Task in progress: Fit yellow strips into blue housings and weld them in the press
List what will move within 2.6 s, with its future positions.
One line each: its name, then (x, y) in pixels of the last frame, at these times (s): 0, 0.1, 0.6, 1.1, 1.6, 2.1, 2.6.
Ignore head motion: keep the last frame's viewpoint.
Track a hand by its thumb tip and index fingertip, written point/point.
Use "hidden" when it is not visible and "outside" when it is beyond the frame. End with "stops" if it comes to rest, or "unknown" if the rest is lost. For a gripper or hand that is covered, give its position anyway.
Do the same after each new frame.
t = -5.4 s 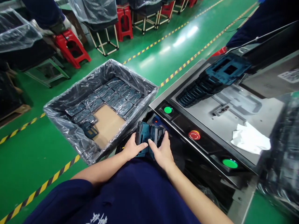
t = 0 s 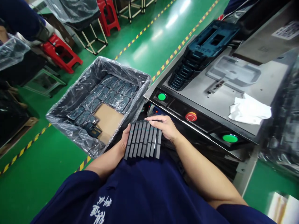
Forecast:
stack of blue housings: (143, 141) (143, 140) (144, 138) (146, 138) stops
right hand: (149, 122)/(146, 120) (150, 120)/(145, 119) (151, 128)/(149, 113) (154, 123)/(149, 116) (158, 120)/(150, 115) (159, 119)/(154, 109) (161, 121)/(157, 108)

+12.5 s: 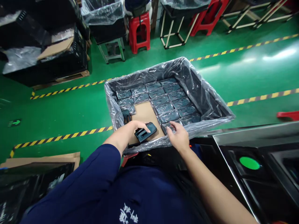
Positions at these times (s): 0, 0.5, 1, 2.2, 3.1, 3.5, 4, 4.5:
single blue housing: (127, 116) (127, 116) (131, 123) (198, 178) (207, 198) (217, 196) (213, 203) (208, 203)
left hand: (150, 133)/(152, 126) (144, 123)/(143, 121) (138, 121)/(137, 118) (213, 176)/(211, 167) (229, 209)/(232, 210) outside/(252, 218) outside/(218, 221) (234, 221)/(227, 211)
right hand: (168, 127)/(169, 122) (198, 182)/(198, 180) (194, 189)/(192, 186) (203, 213)/(223, 199) (204, 198)/(205, 187) (215, 199)/(206, 187) (220, 197)/(214, 184) (213, 201)/(200, 190)

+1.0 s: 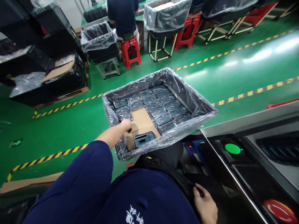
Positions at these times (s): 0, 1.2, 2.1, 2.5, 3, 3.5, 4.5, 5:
single blue housing: (128, 129) (189, 167) (200, 186) (209, 182) (207, 191) (203, 190) (204, 223) outside
left hand: (134, 126)/(134, 124) (199, 162)/(199, 155) (213, 186)/(218, 188) (219, 203)/(234, 192) (209, 210)/(209, 203) (220, 197)/(216, 192) outside/(225, 220) outside
right hand: (195, 186)/(194, 185) (193, 194)/(205, 177) (199, 186)/(197, 175) (206, 184)/(198, 176) (212, 183)/(206, 173) (204, 186)/(194, 180) outside unknown

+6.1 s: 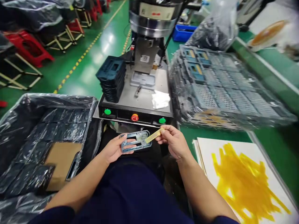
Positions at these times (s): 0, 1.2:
single blue housing: (136, 142) (132, 133)
yellow strip: (153, 136) (132, 137)
right hand: (160, 129)/(161, 128) (142, 133)/(142, 133)

